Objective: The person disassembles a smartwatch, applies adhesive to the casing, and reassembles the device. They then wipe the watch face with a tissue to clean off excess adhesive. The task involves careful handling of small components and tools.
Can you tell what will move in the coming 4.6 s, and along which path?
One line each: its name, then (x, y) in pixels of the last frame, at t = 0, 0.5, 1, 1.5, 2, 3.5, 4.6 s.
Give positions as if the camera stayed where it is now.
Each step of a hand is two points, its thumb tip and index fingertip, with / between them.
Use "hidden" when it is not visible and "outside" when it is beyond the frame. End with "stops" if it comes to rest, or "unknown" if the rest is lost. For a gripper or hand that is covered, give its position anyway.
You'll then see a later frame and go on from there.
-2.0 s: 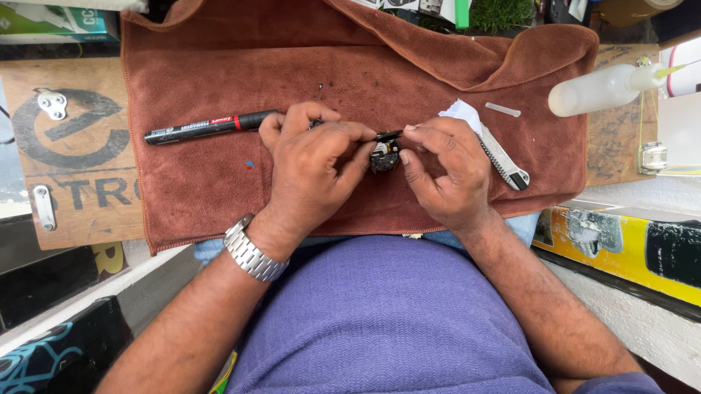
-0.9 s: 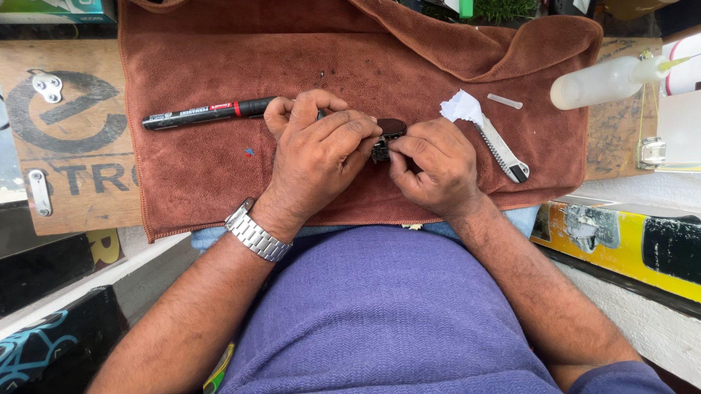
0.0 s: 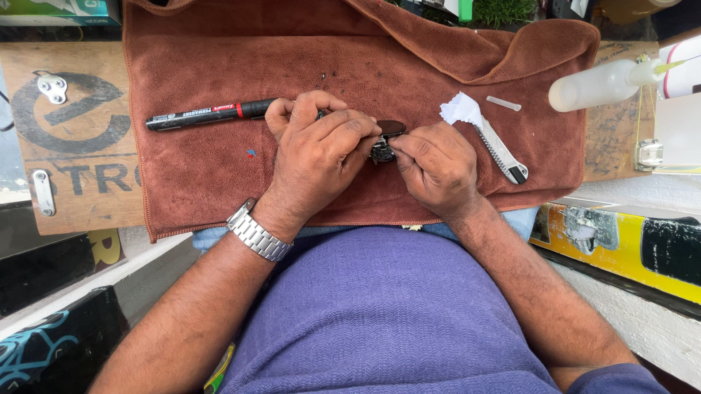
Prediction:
gold smartwatch casing: (382, 152) (380, 152) (378, 133) (385, 136) (381, 135) (411, 211) (428, 235)
round black smartwatch screen: (389, 129) (387, 133) (396, 142) (435, 117) (447, 132) (445, 237) (440, 261)
left hand: (380, 136)/(373, 131) (378, 146)/(376, 142) (375, 152)/(387, 147) (393, 160)/(366, 108) (385, 157)/(371, 113) (406, 251)/(422, 179) (413, 253)/(428, 205)
right hand: (392, 144)/(394, 143) (407, 151)/(398, 149) (408, 166)/(385, 122) (441, 127)/(428, 93) (469, 133)/(448, 104) (432, 257)/(460, 214) (432, 252)/(453, 252)

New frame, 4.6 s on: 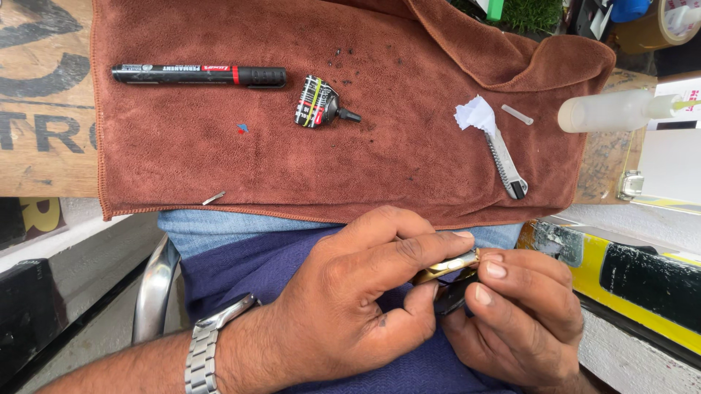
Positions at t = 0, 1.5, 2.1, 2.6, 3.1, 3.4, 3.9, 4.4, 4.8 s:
gold smartwatch casing: (449, 268) (463, 283) (463, 283) (463, 281) (466, 283) (473, 286) (461, 275) (467, 280) (470, 284)
round black smartwatch screen: (453, 295) (471, 314) (469, 310) (468, 308) (465, 309) (465, 310) (455, 299) (468, 305) (471, 308)
left hand: (435, 292)/(468, 242) (447, 305)/(471, 261) (448, 303)/(471, 260) (448, 303)/(471, 259) (446, 304)/(477, 262) (445, 302)/(479, 263) (439, 287)/(467, 253) (449, 300)/(473, 256) (450, 303)/(482, 259)
right hand: (440, 280)/(476, 292) (444, 268)/(495, 308) (444, 274)/(496, 307) (437, 275)/(494, 307) (442, 271)/(491, 307) (443, 272)/(492, 307) (442, 279)/(479, 291) (446, 275)/(496, 300) (447, 269)/(499, 301)

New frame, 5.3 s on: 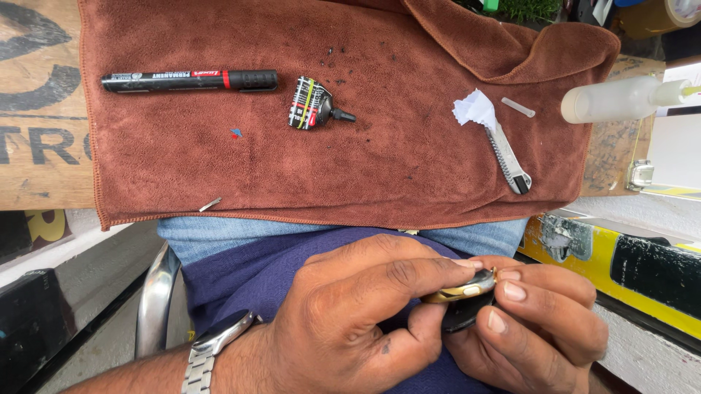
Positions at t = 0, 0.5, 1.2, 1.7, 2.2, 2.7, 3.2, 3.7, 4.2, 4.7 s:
gold smartwatch casing: (463, 289) (471, 289) (466, 287) (475, 294) (472, 298) (472, 298) (471, 298) (474, 296) (473, 302) (476, 309)
round black smartwatch screen: (464, 313) (462, 316) (458, 313) (470, 321) (468, 326) (466, 325) (462, 325) (466, 324) (471, 330) (474, 338)
left hand: (443, 307)/(471, 265) (438, 306)/(466, 273) (428, 309)/(459, 272) (440, 318)/(475, 274) (440, 318)/(471, 278) (437, 317)/(470, 279) (430, 316)/(456, 285) (441, 311)/(467, 276) (442, 320)/(474, 279) (437, 323)/(464, 288)
right hand: (447, 267)/(492, 305) (462, 268)/(482, 305) (438, 277)/(485, 306) (468, 271)/(502, 310) (456, 284)/(484, 323) (447, 287)/(493, 321) (446, 285)/(489, 315) (459, 276)/(498, 318) (459, 293)/(502, 323) (462, 342)/(490, 338)

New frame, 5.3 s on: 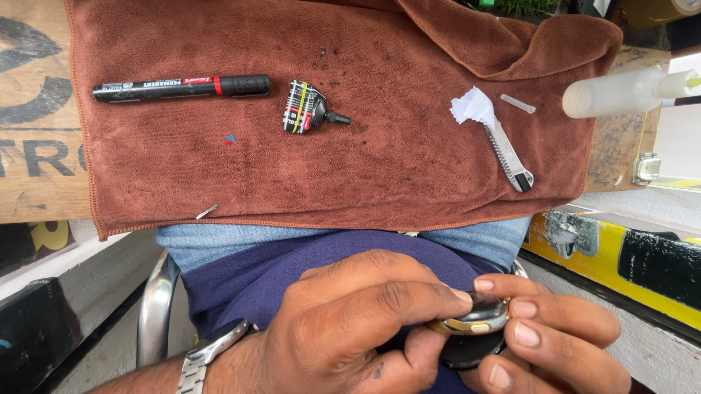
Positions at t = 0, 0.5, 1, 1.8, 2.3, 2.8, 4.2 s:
gold smartwatch casing: (473, 318) (473, 320) (473, 320) (472, 314) (474, 302) (466, 291) (463, 293)
round black smartwatch screen: (471, 349) (468, 349) (468, 349) (466, 346) (480, 336) (474, 325) (456, 331)
left hand: (432, 325)/(456, 299) (428, 321)/(453, 302) (430, 319)/(455, 301) (430, 325)/(456, 292) (442, 338)/(464, 293) (435, 331)/(454, 277) (429, 316)/(444, 289)
right hand: (461, 352)/(487, 347) (467, 358)/(487, 350) (465, 353)/(484, 348) (458, 341)/(489, 344) (435, 294)/(508, 325) (440, 296)/(500, 316) (428, 307)/(473, 329)

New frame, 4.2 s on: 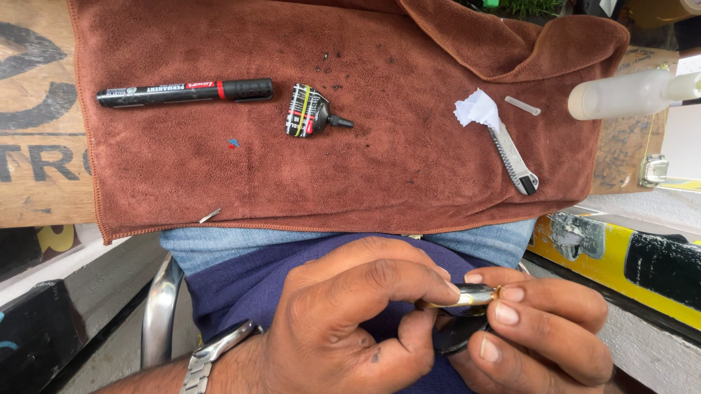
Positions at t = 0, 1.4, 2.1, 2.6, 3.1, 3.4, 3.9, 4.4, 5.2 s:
gold smartwatch casing: (466, 295) (465, 300) (419, 240) (413, 241) (408, 237) (421, 245) (445, 272) (451, 274) (453, 284)
round black smartwatch screen: (459, 333) (460, 335) (422, 264) (417, 265) (414, 260) (426, 272) (439, 305) (445, 307) (444, 318)
left hand: (431, 318)/(447, 291) (433, 318)/(448, 293) (397, 263)/(398, 223) (392, 265)/(395, 226) (387, 257)/(389, 223) (389, 267)/(392, 236) (407, 292)/(415, 271) (414, 297)/(421, 275) (414, 295)/(421, 276)
right hand: (431, 308)/(476, 332) (432, 323)/(474, 337) (451, 155)/(476, 92) unknown

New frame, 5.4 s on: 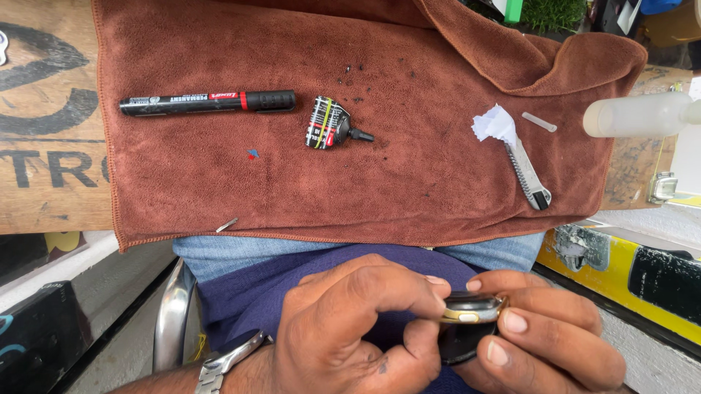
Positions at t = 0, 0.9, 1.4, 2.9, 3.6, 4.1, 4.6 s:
gold smartwatch casing: (470, 310) (467, 313) (470, 314) (472, 318) (467, 300) (449, 286) (438, 256)
round black smartwatch screen: (463, 340) (466, 346) (468, 349) (470, 351) (470, 333) (465, 295) (446, 261)
left hand: (430, 317)/(426, 299) (433, 325)/(390, 339) (438, 324)/(393, 334) (440, 335)/(408, 314) (443, 324)/(434, 270) (440, 340)/(466, 251) (414, 296)/(457, 219)
right hand: (443, 328)/(490, 334) (475, 346)/(498, 343) (468, 343)/(498, 341) (485, 356)/(516, 340) (434, 307)/(506, 319) (439, 316)/(495, 264) (429, 295)/(481, 229)

